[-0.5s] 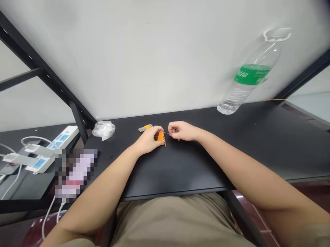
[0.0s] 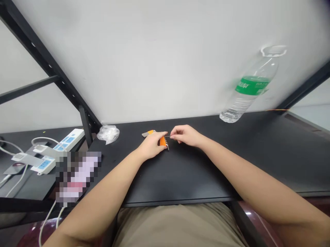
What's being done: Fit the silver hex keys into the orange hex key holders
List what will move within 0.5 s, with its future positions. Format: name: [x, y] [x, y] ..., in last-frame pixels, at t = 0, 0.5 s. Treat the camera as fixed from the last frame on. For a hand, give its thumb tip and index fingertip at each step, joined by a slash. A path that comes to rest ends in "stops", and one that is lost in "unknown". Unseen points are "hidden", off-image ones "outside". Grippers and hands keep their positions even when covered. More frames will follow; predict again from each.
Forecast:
right hand: [172, 137]/[172, 137] [164, 139]/[170, 138]

